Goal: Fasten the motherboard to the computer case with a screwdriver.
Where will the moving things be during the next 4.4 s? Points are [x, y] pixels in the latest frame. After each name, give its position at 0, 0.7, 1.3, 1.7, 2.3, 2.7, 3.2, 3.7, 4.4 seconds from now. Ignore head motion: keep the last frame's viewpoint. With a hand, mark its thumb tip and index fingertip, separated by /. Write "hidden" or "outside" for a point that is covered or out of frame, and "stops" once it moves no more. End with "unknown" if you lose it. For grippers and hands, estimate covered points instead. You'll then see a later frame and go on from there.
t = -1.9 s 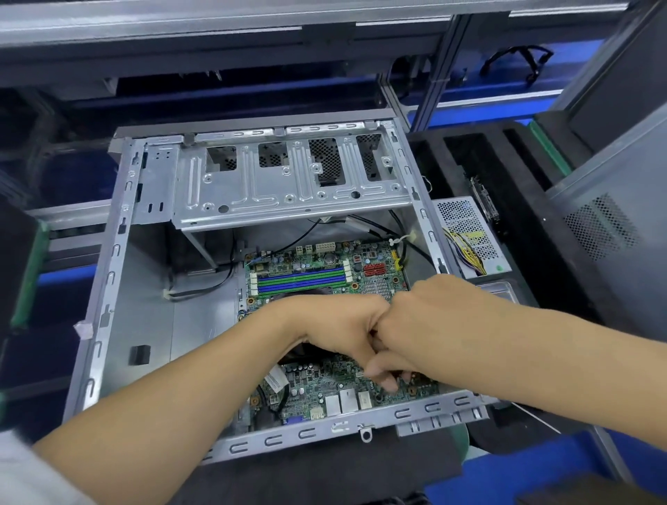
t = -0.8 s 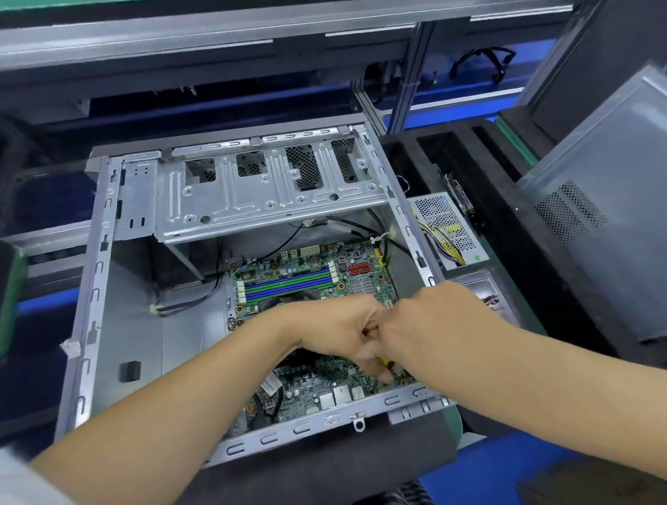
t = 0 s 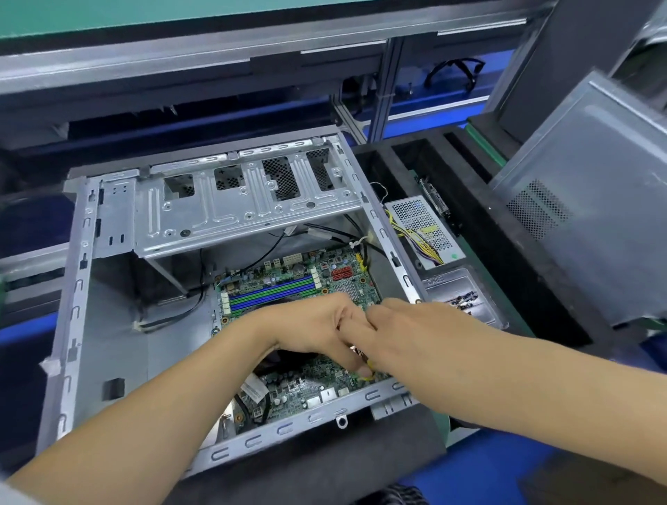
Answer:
yellow and black screwdriver: [368, 363] [367, 304] [367, 248] [339, 262] [354, 262] [357, 263] [357, 265] [356, 265] [393, 325]
left hand: [364, 367]/[358, 366] [375, 378]/[373, 370] [267, 262]/[283, 255] [265, 252]/[275, 267] [276, 265]/[289, 253] [279, 265]/[292, 255] [282, 262]/[296, 256] [285, 256]/[307, 250] [336, 220]/[340, 257]
right hand: [376, 346]/[342, 303] [353, 345]/[386, 351] [361, 241]/[381, 246] [343, 263]/[345, 278] [359, 261]/[358, 274] [362, 261]/[359, 270] [360, 270]/[351, 262] [359, 270]/[356, 271] [379, 329]/[381, 319]

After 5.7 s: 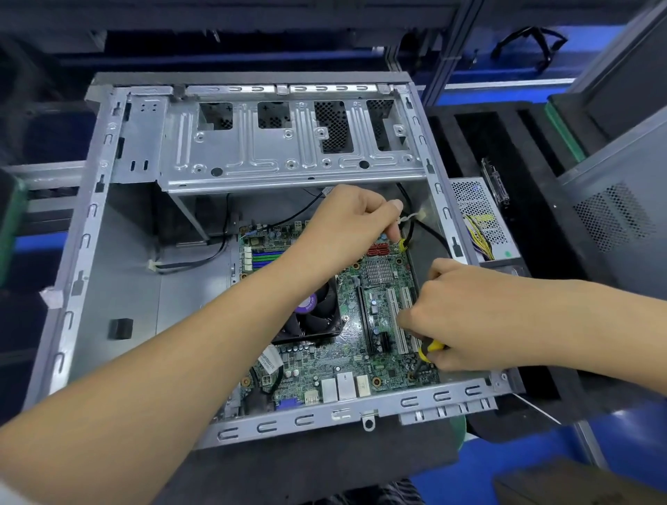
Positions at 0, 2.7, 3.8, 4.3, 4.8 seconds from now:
left hand: [401, 200]/[398, 241] [443, 365]/[464, 355] [428, 351]/[442, 350] [429, 364]/[402, 346] [449, 366]/[413, 346]

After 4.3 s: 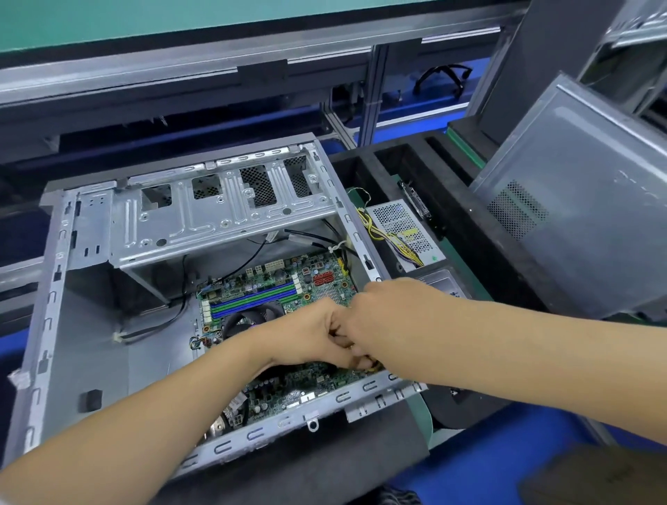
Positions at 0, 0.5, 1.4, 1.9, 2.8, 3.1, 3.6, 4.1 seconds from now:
yellow and black screwdriver: hidden hidden [363, 337] [367, 348] [242, 282] [240, 293] [229, 287] [220, 281]
left hand: [365, 365]/[344, 356] [378, 362]/[345, 352] [361, 358]/[349, 356] [371, 360]/[338, 355] [241, 293]/[222, 279] [150, 335]/[166, 316] [141, 301]/[168, 298] [142, 290]/[158, 294]

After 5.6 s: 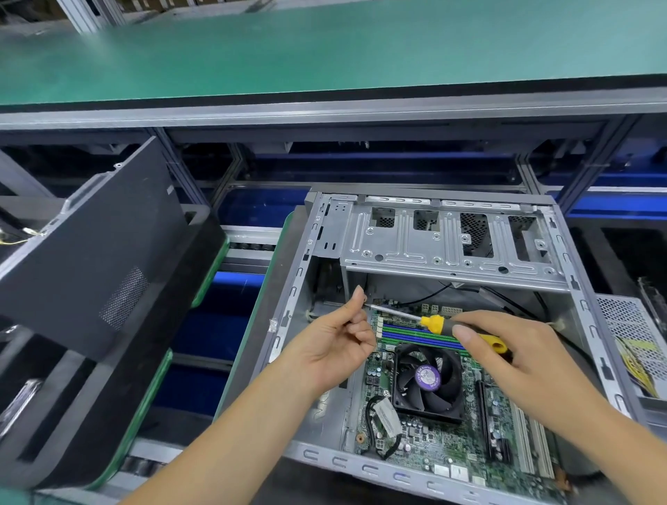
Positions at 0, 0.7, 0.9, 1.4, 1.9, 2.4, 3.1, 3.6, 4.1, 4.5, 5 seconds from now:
yellow and black screwdriver: [439, 325] [440, 321] [439, 320] [437, 324] [432, 328] [431, 327] [432, 327] [434, 327] [444, 340] [385, 383] [384, 408]
small dark screw: [366, 304] [368, 297] [367, 297] [367, 294] [364, 298] [363, 294] [364, 292] [370, 289] [350, 348] [331, 407] [349, 430]
left hand: [366, 293]/[364, 305] [367, 294]/[376, 296] [366, 295]/[374, 296] [365, 295]/[372, 294] [363, 293]/[374, 294] [364, 294]/[374, 293] [364, 293]/[375, 291] [365, 287]/[382, 286] [341, 283]/[358, 283] [353, 266]/[374, 279] [351, 265]/[372, 275]
right hand: [458, 333]/[439, 321] [458, 329]/[441, 320] [457, 330]/[440, 324] [455, 336]/[445, 346] [449, 338]/[441, 346] [452, 334]/[457, 363] [454, 331]/[470, 364] [451, 335]/[461, 362] [457, 348]/[450, 356] [377, 391]/[385, 384] [378, 418]/[386, 406]

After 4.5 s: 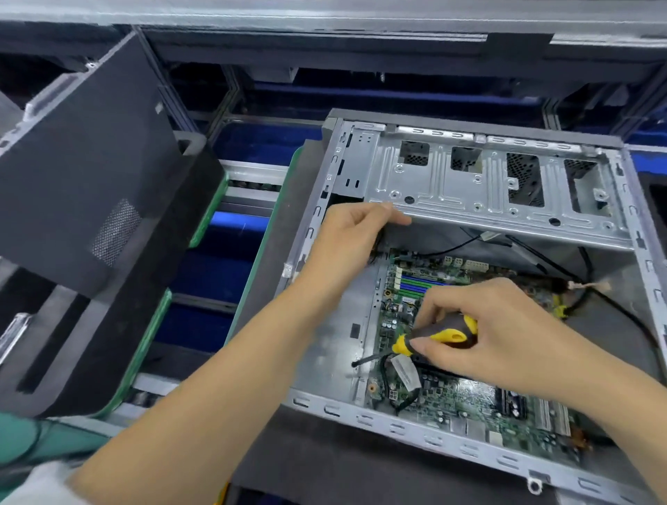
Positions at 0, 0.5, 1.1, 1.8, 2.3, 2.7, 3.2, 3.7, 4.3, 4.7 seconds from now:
yellow and black screwdriver: [419, 342] [410, 365] [408, 367] [477, 295] [485, 266] [481, 265] [479, 268] [445, 344] [400, 360] [399, 363]
small dark screw: [355, 363] [370, 386] [370, 386] [395, 312] [390, 277] [388, 274] [384, 278] hidden hidden hidden
left hand: [383, 207]/[404, 224] [380, 206]/[402, 220] [382, 210]/[402, 222] [379, 269]/[385, 293] [387, 276]/[400, 286] [383, 279]/[393, 280] [378, 259]/[395, 276] [348, 251]/[359, 264] [352, 249]/[368, 263] [353, 249]/[368, 263]
right hand: [410, 349]/[418, 342] [403, 376]/[413, 363] [401, 375]/[408, 362] [469, 298]/[482, 285] [502, 262]/[494, 259] [499, 265]/[491, 258] [492, 265]/[487, 270] [434, 352]/[447, 343] [380, 361]/[398, 349] [378, 367]/[399, 356]

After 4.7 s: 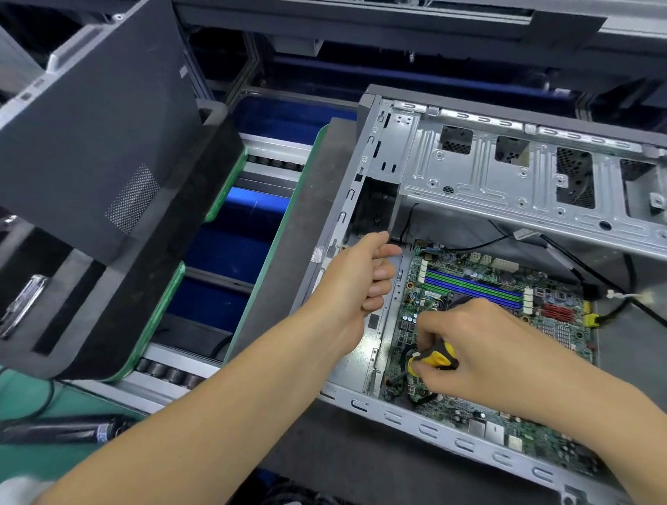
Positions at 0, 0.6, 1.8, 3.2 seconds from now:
left hand: [385, 237]/[399, 254] [385, 238]/[401, 254] [422, 382]/[415, 373] [420, 374]/[411, 364]
right hand: [405, 363]/[426, 353] [403, 360]/[424, 350] [409, 371]/[418, 335] [387, 331]/[395, 335]

